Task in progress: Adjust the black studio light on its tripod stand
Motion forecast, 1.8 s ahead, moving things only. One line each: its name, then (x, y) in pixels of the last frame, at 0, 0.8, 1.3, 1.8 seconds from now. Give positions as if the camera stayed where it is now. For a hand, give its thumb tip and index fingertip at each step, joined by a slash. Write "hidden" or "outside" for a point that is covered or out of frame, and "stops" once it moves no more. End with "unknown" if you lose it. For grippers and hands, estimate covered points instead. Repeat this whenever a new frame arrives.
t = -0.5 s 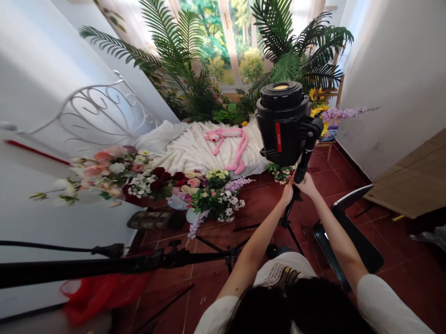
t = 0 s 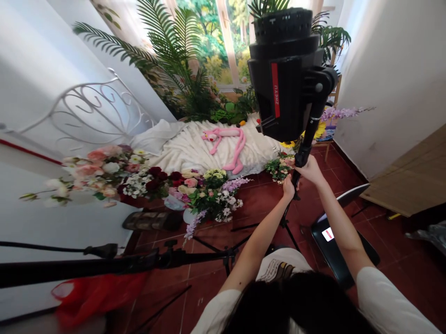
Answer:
right hand: (286, 162)/(294, 161) (298, 194)/(301, 205) (300, 193)/(302, 204) (295, 196)/(300, 203)

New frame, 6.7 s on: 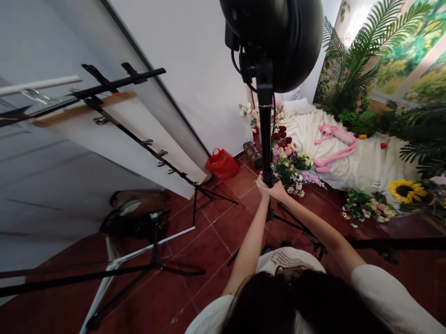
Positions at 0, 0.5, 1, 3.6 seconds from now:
black dome reflector lamp on tripod stand: (273, 39) (263, 10) (275, 0) (277, 2)
right hand: (259, 183)/(261, 175) (255, 166)/(258, 166) (261, 173)/(262, 163) (275, 179)/(279, 178)

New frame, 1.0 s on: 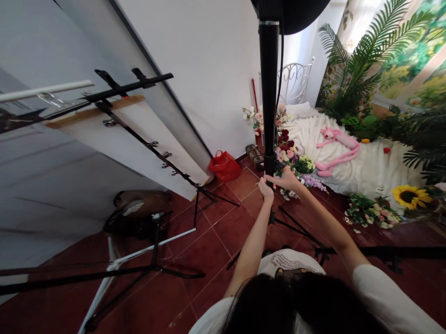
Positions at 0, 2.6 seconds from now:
right hand: (263, 176)/(265, 166) (277, 182)/(281, 181)

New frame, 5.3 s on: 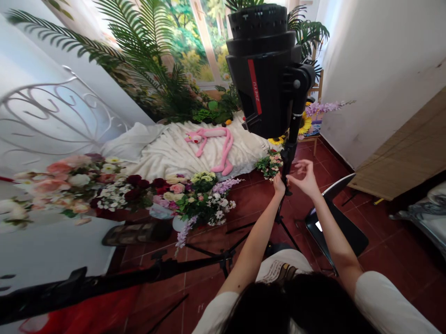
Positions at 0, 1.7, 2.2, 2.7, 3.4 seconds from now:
black studio light with red stripe on tripod stand: (267, 76) (265, 137) (266, 136) stops
right hand: (288, 177)/(300, 165) (276, 180)/(284, 173) (284, 187)/(287, 180) (289, 194)/(292, 191) (289, 196)/(292, 193)

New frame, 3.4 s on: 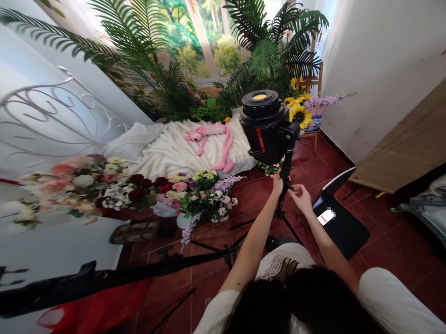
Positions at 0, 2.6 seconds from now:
black studio light with red stripe on tripod stand: (267, 128) (268, 145)
left hand: (283, 168)/(286, 175) (117, 281)/(156, 256)
right hand: (290, 190)/(293, 188) (176, 242)/(160, 252)

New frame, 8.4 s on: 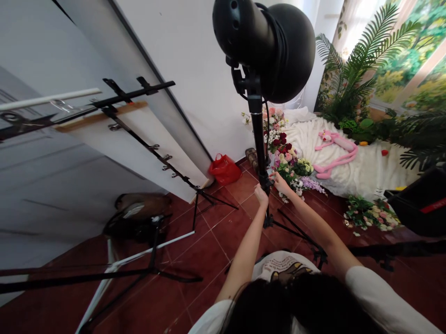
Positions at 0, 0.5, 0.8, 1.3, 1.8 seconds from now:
black dome reflector lamp on tripod stand: (265, 51) (267, 52) (268, 54) (252, 58) (252, 58)
left hand: (258, 184)/(266, 185) (257, 184)/(265, 186) (257, 184)/(265, 186) (277, 215)/(274, 211) (353, 225)/(358, 230)

